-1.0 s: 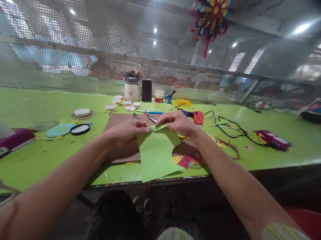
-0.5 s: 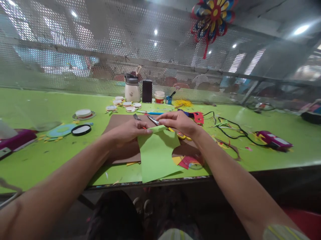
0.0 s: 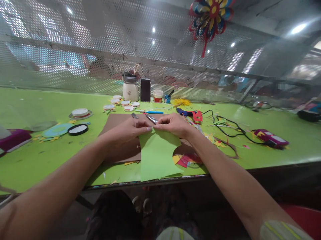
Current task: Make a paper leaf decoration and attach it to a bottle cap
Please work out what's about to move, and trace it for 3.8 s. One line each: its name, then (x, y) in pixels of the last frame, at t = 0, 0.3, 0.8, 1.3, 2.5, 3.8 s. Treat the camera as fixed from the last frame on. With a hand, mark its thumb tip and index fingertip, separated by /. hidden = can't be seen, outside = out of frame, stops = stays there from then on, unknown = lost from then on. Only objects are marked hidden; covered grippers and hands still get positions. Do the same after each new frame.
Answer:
light green paper sheet: (158, 153) (159, 154) (159, 155) (159, 155) (159, 155) (139, 132)
left hand: (155, 131)/(154, 134) (151, 132)/(147, 136) (153, 135)/(150, 138) (151, 134)/(147, 138) (148, 135)/(146, 138) (135, 113)/(135, 119)
right hand: (154, 127)/(157, 131) (156, 128)/(158, 131) (156, 132)/(155, 134) (157, 130)/(159, 133) (154, 132)/(153, 134) (155, 116)/(155, 121)

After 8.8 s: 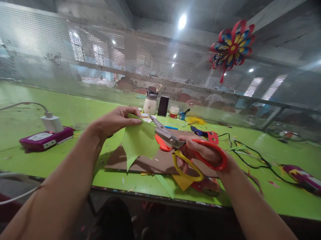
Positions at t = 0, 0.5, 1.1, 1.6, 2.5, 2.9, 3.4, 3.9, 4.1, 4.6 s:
light green paper sheet: (139, 141) (139, 142) (135, 143) (141, 143) (138, 148) (138, 149) (137, 151) (136, 151) (135, 145) (141, 142)
left hand: (142, 123)/(141, 120) (142, 123)/(140, 122) (142, 124)/(143, 118) (143, 126)/(149, 110) (144, 129)/(151, 112) (145, 130)/(153, 113) (144, 131)/(153, 113) (145, 131)/(153, 111) (146, 128)/(152, 118) (146, 122)/(149, 123)
right hand: (186, 141)/(174, 151) (185, 140)/(173, 149) (184, 140)/(181, 153) (185, 141)/(181, 157) (184, 142)/(176, 154) (181, 140)/(177, 154) (180, 143)/(173, 156) (180, 139)/(175, 155) (181, 137)/(181, 154) (182, 138)/(174, 151)

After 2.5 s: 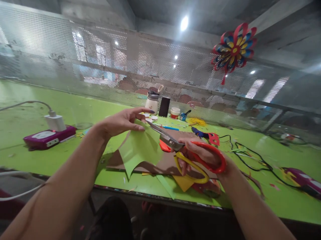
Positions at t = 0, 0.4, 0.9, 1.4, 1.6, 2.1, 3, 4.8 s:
light green paper sheet: (139, 148) (140, 149) (139, 151) (137, 151) (137, 145) (142, 142) (145, 142) (145, 146)
left hand: (146, 129)/(153, 112) (147, 130)/(155, 113) (146, 131)/(155, 113) (147, 131)/(155, 112) (148, 128)/(154, 118) (148, 122)/(151, 123) (149, 122)/(152, 123) (153, 126)/(150, 128)
right hand: (185, 143)/(177, 154) (182, 140)/(179, 154) (181, 143)/(175, 156) (181, 140)/(177, 156) (183, 137)/(182, 155) (183, 138)/(176, 151) (181, 137)/(179, 153) (174, 134)/(172, 132)

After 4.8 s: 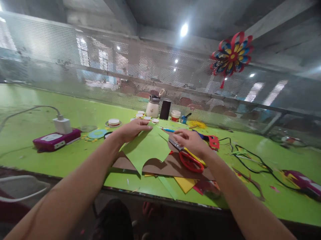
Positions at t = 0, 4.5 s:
right hand: (175, 136)/(173, 134) (143, 158)/(143, 162)

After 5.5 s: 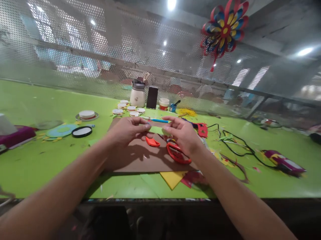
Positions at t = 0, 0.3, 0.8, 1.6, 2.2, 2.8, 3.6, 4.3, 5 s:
left hand: (154, 127)/(151, 127) (156, 127)/(152, 125) (158, 132)/(154, 128) (153, 128)/(155, 129) (159, 134)/(153, 142) (159, 134)/(155, 139) (159, 133)/(156, 140) (160, 133)/(157, 140) (160, 137)/(157, 144)
right hand: (162, 129)/(161, 121) (160, 131)/(161, 128) (161, 131)/(161, 128) (163, 133)/(162, 130) (161, 135)/(160, 132) (157, 131)/(158, 134) (158, 129)/(160, 134) (158, 130)/(161, 134) (160, 132)/(164, 136)

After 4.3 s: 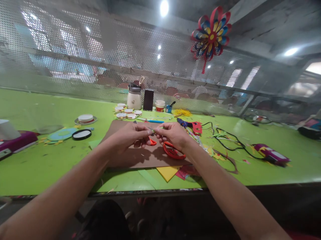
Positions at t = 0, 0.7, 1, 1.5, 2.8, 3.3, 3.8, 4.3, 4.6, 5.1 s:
left hand: (155, 132)/(153, 138) (155, 135)/(153, 142) (155, 137)/(152, 143) (153, 137)/(148, 143) (153, 137)/(149, 143) (153, 137)/(149, 142) (153, 140)/(149, 145) (154, 139)/(150, 143) (152, 140)/(147, 144) (150, 139)/(143, 145)
right hand: (153, 130)/(156, 133) (155, 131)/(159, 135) (156, 130)/(161, 134) (157, 130)/(161, 133) (156, 132)/(158, 135) (150, 133)/(154, 137) (153, 133)/(157, 137) (154, 133)/(158, 137) (156, 131)/(160, 134) (161, 127)/(165, 130)

